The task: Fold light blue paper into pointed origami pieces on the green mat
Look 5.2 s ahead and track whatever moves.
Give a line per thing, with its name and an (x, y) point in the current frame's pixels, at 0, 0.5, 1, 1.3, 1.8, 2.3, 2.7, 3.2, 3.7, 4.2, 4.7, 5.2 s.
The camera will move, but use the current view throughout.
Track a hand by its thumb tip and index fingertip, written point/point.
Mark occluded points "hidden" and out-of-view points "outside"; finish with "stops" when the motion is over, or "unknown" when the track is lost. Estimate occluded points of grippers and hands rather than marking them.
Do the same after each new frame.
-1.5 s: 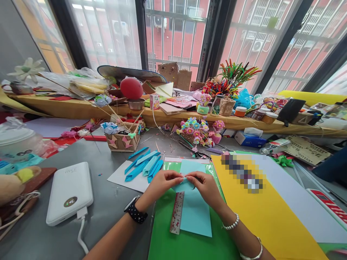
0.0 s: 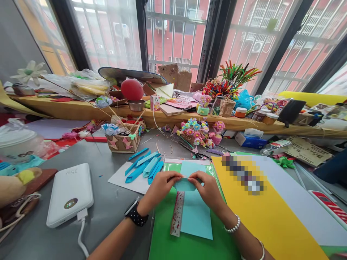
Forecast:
small folded light blue paper: (185, 185) (184, 182) (183, 188) (183, 186) (179, 174) (182, 181) (182, 175) (185, 177) (182, 182) (183, 181) (185, 178) (184, 178)
left hand: (180, 177)/(185, 180) (178, 174)/(179, 180) (183, 183)/(184, 185) (181, 182)/(182, 184) (179, 172)/(177, 176) (182, 178)/(179, 178) (181, 174)/(175, 177) (184, 179)/(185, 182) (183, 173)/(185, 179) (185, 178)/(185, 180) (182, 177)/(183, 174) (180, 172)/(182, 174)
right hand: (189, 178)/(187, 182) (191, 175)/(191, 181) (187, 181)/(188, 185) (190, 178)/(189, 184) (193, 173)/(189, 178) (187, 182)/(186, 186) (190, 175)/(189, 179) (191, 175)/(188, 176) (190, 179)/(185, 177) (189, 179)/(185, 177) (192, 175)/(187, 176) (193, 176)/(187, 174)

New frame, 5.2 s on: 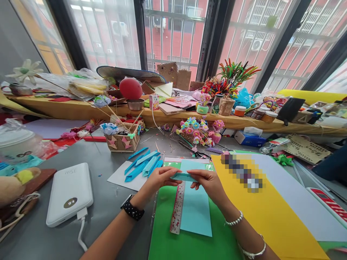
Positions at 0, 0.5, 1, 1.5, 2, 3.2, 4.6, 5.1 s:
left hand: (179, 170)/(182, 173) (181, 177)/(182, 174) (183, 177)/(184, 175) (184, 177)/(184, 177) (183, 177)/(184, 176) (181, 174)/(178, 175) stops
right hand: (192, 175)/(187, 172) (190, 176)/(185, 173) (188, 178)/(184, 178) (188, 177)/(183, 177) (187, 177)/(184, 178) (191, 172)/(189, 180) stops

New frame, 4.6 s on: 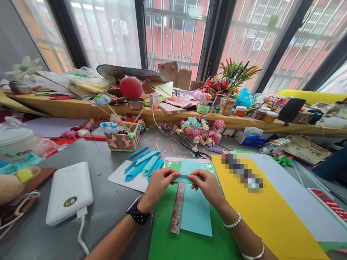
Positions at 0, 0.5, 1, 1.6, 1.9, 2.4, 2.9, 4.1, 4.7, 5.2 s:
small folded light blue paper: (184, 179) (182, 177) (185, 184) (184, 189) (184, 187) (187, 194) (183, 185) (187, 195) (182, 179) (179, 177)
left hand: (180, 174)/(180, 178) (183, 173)/(179, 167) (184, 176)/(179, 168) (186, 181)/(181, 171) (187, 180)/(181, 170) (189, 185)/(184, 173) (184, 176)/(177, 167) (190, 185)/(184, 173) (182, 172)/(174, 165) (182, 172)/(175, 164)
right hand: (189, 175)/(189, 179) (187, 176)/(189, 182) (186, 178)/(190, 191) (183, 185)/(188, 191) (183, 182)/(189, 189) (186, 177)/(190, 188) (186, 178)/(190, 193) (187, 177)/(192, 187) (183, 180)/(191, 194) (186, 178)/(191, 192)

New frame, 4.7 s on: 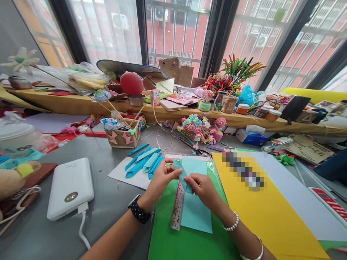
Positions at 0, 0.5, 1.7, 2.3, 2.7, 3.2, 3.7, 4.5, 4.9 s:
left hand: (183, 170)/(175, 162) (183, 170)/(176, 162) (185, 175)/(181, 168) (181, 168)/(180, 169) (180, 167)/(181, 168) (180, 174)/(180, 171) (182, 177)/(182, 174) (183, 177)/(181, 175) (182, 176)/(182, 171)
right hand: (184, 177)/(191, 192) (187, 176)/(192, 189) (190, 176)/(184, 174) (187, 179)/(182, 173) (187, 179)/(182, 169) (190, 175)/(185, 176) (190, 177)/(183, 174) (186, 182)/(182, 173) (187, 178)/(184, 170)

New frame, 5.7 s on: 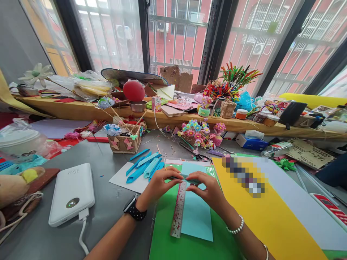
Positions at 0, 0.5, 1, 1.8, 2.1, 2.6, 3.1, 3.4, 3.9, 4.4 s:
small folded light blue paper: (184, 180) (185, 178) (185, 178) (188, 176) (188, 175) (187, 174) (185, 172) (184, 172) (185, 172) (186, 174)
left hand: (183, 181)/(184, 180) (182, 180)/(180, 181) (182, 177)/(178, 179) (183, 179)/(184, 174) (181, 178)/(183, 176) (178, 177)/(180, 176) (178, 175)/(179, 170) (176, 171)/(175, 169) (176, 171)/(176, 170) (179, 174)/(179, 173)
right hand: (187, 188)/(186, 181) (191, 182)/(192, 183) (190, 180)/(193, 180) (193, 178)/(194, 170) (193, 178)/(195, 169) (195, 176)/(195, 171) (196, 174)/(195, 175) (194, 178)/(191, 175) stops

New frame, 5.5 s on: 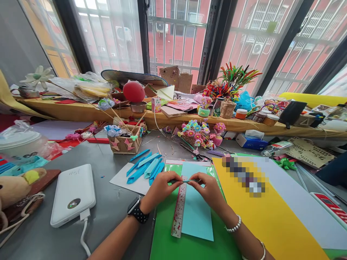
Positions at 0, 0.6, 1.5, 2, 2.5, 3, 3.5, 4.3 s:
small folded light blue paper: (185, 181) (185, 181) (184, 182) (183, 180) (184, 180) (178, 177) (179, 176) (181, 179)
left hand: (183, 183)/(183, 184) (185, 184)/(185, 182) (183, 181)/(181, 184) (179, 179)/(179, 181) (182, 181)/(178, 188) (183, 178)/(180, 171) (184, 176)/(179, 169) (180, 174)/(181, 174)

